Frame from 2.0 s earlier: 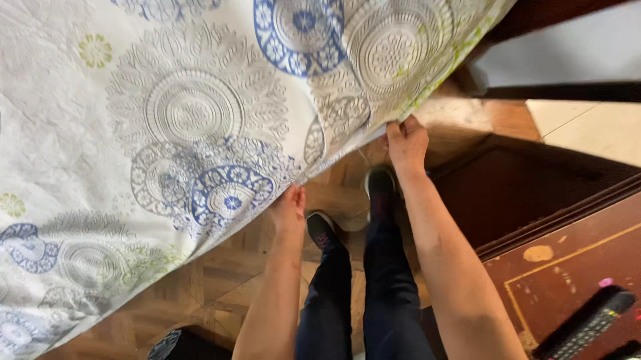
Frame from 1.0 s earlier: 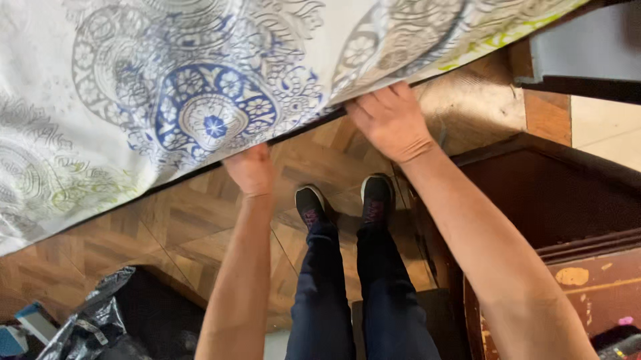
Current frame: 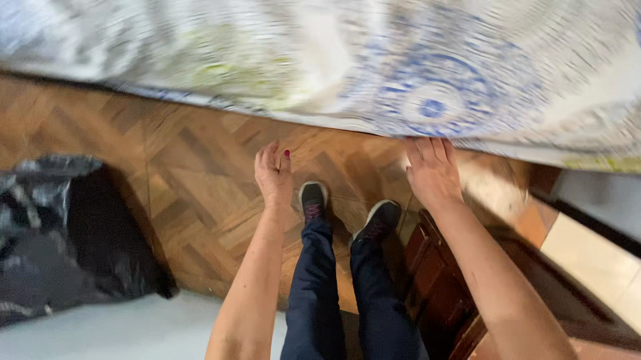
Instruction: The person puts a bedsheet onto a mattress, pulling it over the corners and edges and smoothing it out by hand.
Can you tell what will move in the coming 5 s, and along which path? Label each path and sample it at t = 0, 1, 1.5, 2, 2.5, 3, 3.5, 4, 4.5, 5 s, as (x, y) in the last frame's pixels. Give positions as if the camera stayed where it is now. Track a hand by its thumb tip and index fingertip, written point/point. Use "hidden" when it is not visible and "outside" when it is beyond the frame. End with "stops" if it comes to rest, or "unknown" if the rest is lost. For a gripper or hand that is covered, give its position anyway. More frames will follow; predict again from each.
white bedsheet with blue, gray and green medallions: (361, 65) outside outside outside outside outside outside outside outside outside
left hand: (287, 154)/(277, 143) (171, 124)/(171, 125) (202, 148)/(205, 154) (187, 129)/(190, 128) (10, 88)/(28, 104) outside/(14, 124) outside outside outside outside
right hand: (407, 167)/(406, 141) (225, 140)/(209, 92) (175, 160)/(135, 115) (68, 119)/(31, 76) (33, 112)/(3, 64) outside outside outside outside outside

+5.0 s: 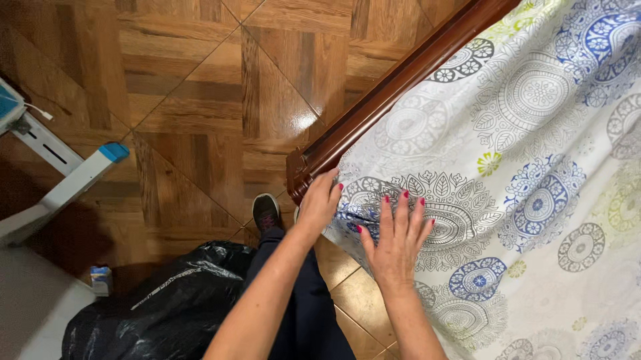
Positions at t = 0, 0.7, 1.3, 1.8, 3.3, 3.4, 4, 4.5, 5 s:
white bedsheet with blue, gray and green medallions: (511, 195) (470, 168) (462, 159) (441, 164) (540, 203) (541, 215) (507, 263) outside outside
black mattress: hidden hidden hidden (366, 134) (456, 101) (548, 219) (520, 271) outside outside
left hand: (340, 188)/(338, 172) (334, 209)/(330, 193) (330, 217)/(322, 202) (342, 226)/(324, 206) (381, 239)/(380, 244) (384, 250)/(383, 255) (367, 289)/(363, 298) (434, 297)/(419, 309) outside
right hand: (360, 224)/(388, 196) (350, 223)/(337, 182) (341, 222)/(343, 202) (348, 229)/(359, 224) (372, 302)/(356, 276) outside (448, 333)/(428, 309) outside outside

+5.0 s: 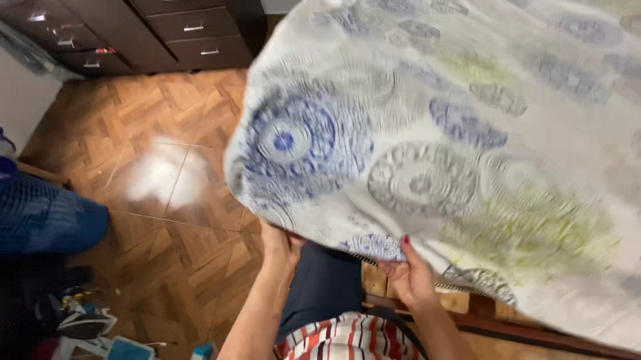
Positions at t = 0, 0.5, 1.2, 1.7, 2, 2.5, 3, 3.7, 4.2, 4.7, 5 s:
white bedsheet with blue, gray and green medallions: (451, 145) (471, 139) (518, 144) (547, 145) (586, 164) (564, 162) (444, 150) (425, 137) (463, 144) (483, 145) (475, 122)
black mattress: (451, 155) (473, 157) (390, 255) (390, 255) (390, 255) hidden hidden hidden hidden hidden hidden
left hand: (290, 226)/(301, 240) (262, 232)/(280, 249) (322, 230)/(322, 223) (320, 227)/(315, 213) (419, 238)/(412, 241) (329, 247)/(320, 254) (256, 222)/(250, 226) (288, 245)/(289, 249) (296, 230)/(295, 226) (265, 214)/(286, 208) (260, 201)/(274, 193)
right hand: (402, 244)/(387, 245) (389, 259)/(384, 263) (422, 195)/(400, 198) (395, 228)/(392, 217) (439, 252)/(438, 246) (409, 278)/(409, 271) (337, 264)/(328, 253) (347, 282)/(342, 272) (394, 284)/(387, 280) (417, 274)/(403, 268) (425, 256)/(406, 259)

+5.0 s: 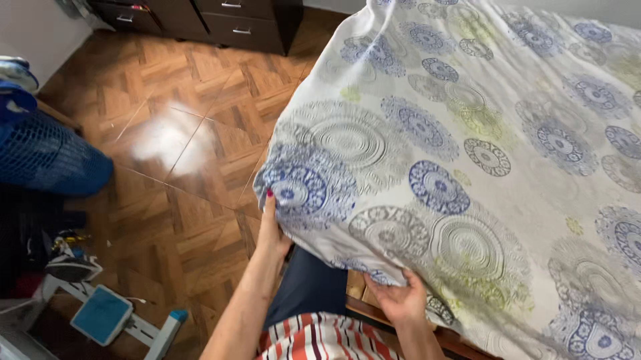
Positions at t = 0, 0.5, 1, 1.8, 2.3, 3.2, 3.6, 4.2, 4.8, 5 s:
white bedsheet with blue, gray and green medallions: (471, 165) (419, 184) (388, 170) (349, 158) (362, 154) (485, 179) stops
left hand: (272, 193)/(284, 188) (243, 252)/(270, 249) (296, 222)/(277, 210) (286, 227)/(283, 221) (290, 228)/(285, 220) (258, 206)/(253, 186) (270, 148)/(274, 136) (256, 45)/(261, 44) outside outside
right hand: (402, 269)/(385, 268) (352, 299)/(342, 299) (274, 227)/(276, 204) (277, 225)/(281, 214) (278, 225)/(280, 213) (298, 211)/(313, 187) (296, 203)/(313, 189) (317, 98)/(331, 93) (346, 24)/(360, 31) (363, 8)/(375, 17)

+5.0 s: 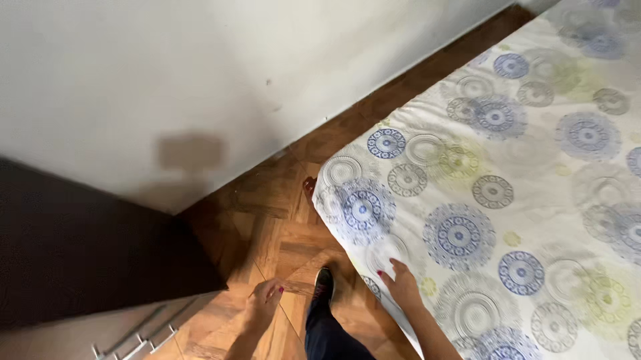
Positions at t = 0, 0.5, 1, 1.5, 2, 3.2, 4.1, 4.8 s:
white bedsheet with blue, gray and green medallions: (501, 195) (501, 195) (430, 129) (414, 147) (407, 161) (413, 170) (396, 189) (393, 191)
left hand: (281, 287)/(280, 280) (318, 183)/(316, 177) (332, 159)/(335, 160) (332, 161)/(335, 162) (338, 157)/(337, 156) (346, 162)/(347, 164) (351, 167)/(348, 168) (363, 154)/(359, 149)
right hand: (380, 270)/(391, 257) (353, 186)/(366, 174) (344, 153)/(349, 135) (349, 146)/(348, 148) (352, 140)/(352, 142) (337, 164)/(344, 155) (338, 177)/(345, 168) (315, 178)/(326, 172)

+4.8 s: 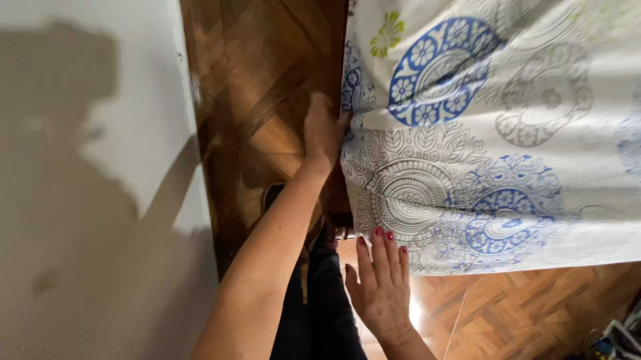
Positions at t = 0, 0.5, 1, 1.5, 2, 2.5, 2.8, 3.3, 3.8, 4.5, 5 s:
white bedsheet with blue, gray and green medallions: (491, 135) (533, 125) outside outside (615, 131) (620, 140) outside (635, 51) (636, 29) outside outside
left hand: (345, 112)/(327, 109) (349, 121)/(359, 123) (381, 85)/(375, 78) (346, 76)/(346, 77) (429, 280)/(449, 264) (419, 276)/(429, 287) (419, 193)/(432, 173) (427, 39)/(427, 3) (381, 28)/(375, 29) outside outside
right hand: (347, 266)/(359, 240) (371, 236)/(396, 207) (418, 194)/(418, 188) (434, 215)/(428, 214) (486, 287)/(486, 269) (475, 294)/(474, 296) (477, 228)/(519, 197) (425, 113)/(474, 72) (392, 95)/(447, 54) (399, 70)/(452, 38) outside

